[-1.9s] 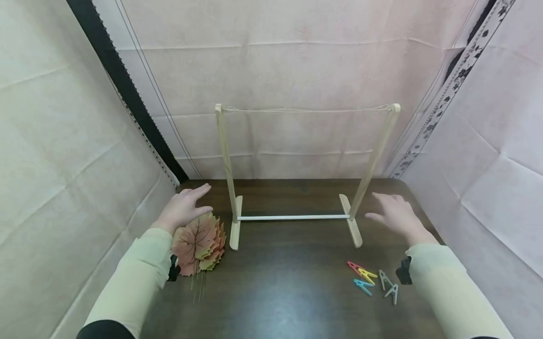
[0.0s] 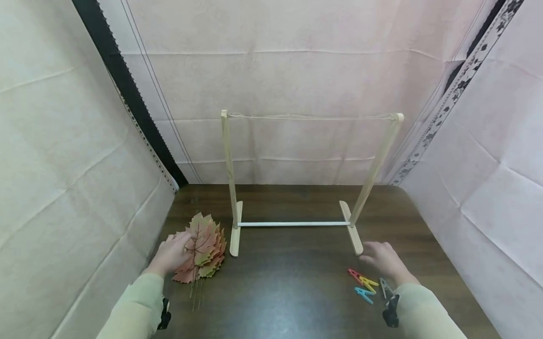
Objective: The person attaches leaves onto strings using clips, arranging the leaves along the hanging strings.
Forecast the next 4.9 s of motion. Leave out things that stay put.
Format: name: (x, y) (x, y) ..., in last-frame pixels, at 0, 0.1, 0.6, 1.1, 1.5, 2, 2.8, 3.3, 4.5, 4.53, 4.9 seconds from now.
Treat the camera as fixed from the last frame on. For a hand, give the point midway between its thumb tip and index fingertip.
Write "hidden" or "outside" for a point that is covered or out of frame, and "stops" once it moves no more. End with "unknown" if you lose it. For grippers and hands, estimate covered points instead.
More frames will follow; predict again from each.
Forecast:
red-orange maple leaf: (197, 249) (197, 249) (197, 249) (195, 243) (194, 244) (195, 244) (199, 244) (192, 242) (197, 213) stops
left hand: (193, 246) (192, 248) (200, 261) (202, 267) (203, 270) (204, 271) (202, 273) (206, 264) (197, 219) (197, 218) (199, 212)
right hand: (359, 251) (358, 252) (357, 261) (358, 266) (357, 268) (356, 268) (356, 272) (356, 276) stops

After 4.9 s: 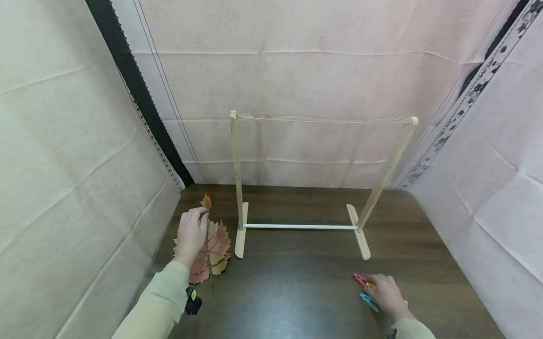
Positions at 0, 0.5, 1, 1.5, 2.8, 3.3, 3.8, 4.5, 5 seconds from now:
red-orange maple leaf: (206, 213) (210, 229) (218, 225) (222, 222) (244, 200) (260, 191) (265, 191) (275, 185) (276, 182)
red clothespin: (360, 279) (357, 272) (356, 256) (353, 240) (349, 195) (342, 178) (328, 159) (313, 134) (305, 123)
left hand: (205, 213) (208, 209) (214, 199) (222, 190) (242, 168) (248, 159) (253, 157) (264, 149) (265, 144)
right hand: (362, 285) (359, 277) (358, 260) (354, 244) (353, 190) (343, 172) (330, 151) (318, 125) (313, 113)

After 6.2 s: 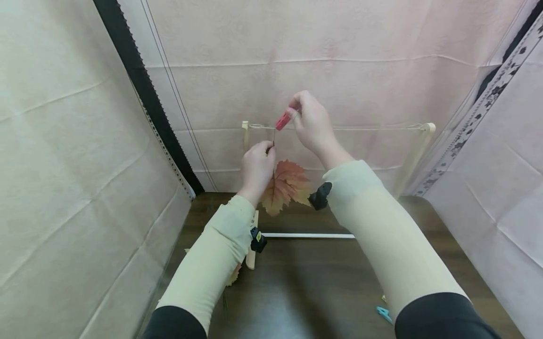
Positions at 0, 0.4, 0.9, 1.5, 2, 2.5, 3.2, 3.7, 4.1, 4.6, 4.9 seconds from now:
red clothespin: (284, 120) (280, 121) (278, 126) (276, 127) (275, 135) stops
left hand: (272, 146) (272, 145) (272, 144) (271, 145) (271, 155) (276, 158) (280, 180) (281, 197) (271, 206) (262, 220) (256, 227)
right hand: (288, 108) (281, 110) (274, 114) (272, 111) (282, 116) (298, 131) (318, 166) (322, 186) (329, 199) (336, 213) (344, 222)

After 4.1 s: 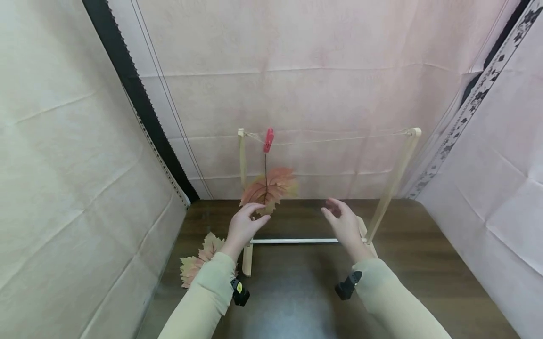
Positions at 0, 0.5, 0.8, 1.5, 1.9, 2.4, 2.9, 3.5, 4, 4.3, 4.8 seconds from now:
red-orange maple leaf: (197, 265) (197, 265) (197, 265) (197, 265) (197, 265) (197, 265) (197, 265) (197, 265) (197, 265) (222, 255) (215, 255)
gray clothespin: hidden hidden hidden hidden hidden (408, 312) (408, 312) (401, 312) (395, 304) (389, 299) (388, 298)
yellow clothespin: (386, 304) (386, 304) (386, 304) (386, 304) (386, 304) (386, 304) (386, 304) (386, 304) (380, 293) (375, 289) (375, 288)
left hand: (266, 211) (257, 225) (251, 232) (236, 242) (226, 249) (222, 260) (222, 272) (218, 283) (219, 287) (221, 295) (224, 284)
right hand: (323, 203) (330, 217) (339, 225) (357, 237) (372, 243) (383, 265) (390, 287) (391, 293) (386, 286) stops

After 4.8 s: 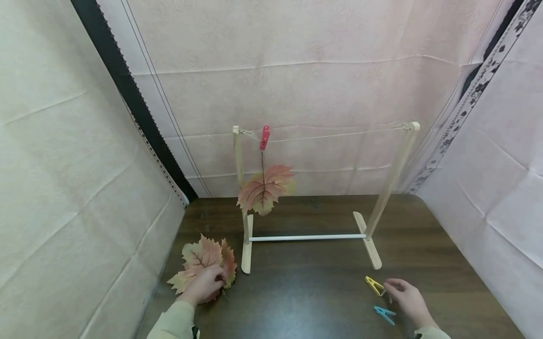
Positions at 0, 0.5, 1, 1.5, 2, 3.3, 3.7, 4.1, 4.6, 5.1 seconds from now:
red-orange maple leaf: (200, 262) (199, 260) (196, 260) (191, 261) (189, 262) (189, 253) (189, 254) (196, 256) (200, 260) (208, 264)
gray clothespin: (421, 326) (421, 326) (421, 326) (411, 321) (403, 317) (392, 306) (385, 306) (386, 306) (383, 302) (372, 291)
gray clothespin: (388, 295) (380, 289) (381, 285) stops
yellow clothespin: (374, 285) (369, 279) stops
left hand: (223, 283) (227, 268) (225, 261) (223, 260) (221, 258) (219, 249) (217, 247) (216, 242) (217, 240) (216, 228)
right hand: (383, 282) (377, 282) (383, 290) (412, 297) (401, 287) (398, 296) (393, 292) (396, 304) (387, 306) (374, 297)

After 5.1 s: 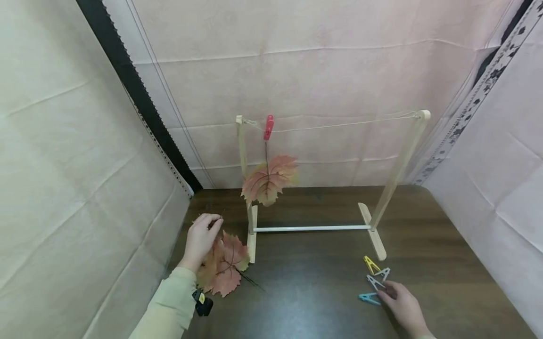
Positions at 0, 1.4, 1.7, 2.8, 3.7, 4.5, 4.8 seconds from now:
red-orange maple leaf: (211, 258) (274, 220) (286, 212) (306, 191) (310, 183) (305, 182) (306, 181)
gray clothespin: (376, 282) (369, 230) (371, 207) (354, 150) (326, 120) (310, 118) (310, 119)
left hand: (220, 220) (270, 188) (281, 177) (299, 152) (302, 146) stops
right hand: (378, 289) (373, 237) (373, 213) (360, 148) (331, 110) (315, 103) (312, 102)

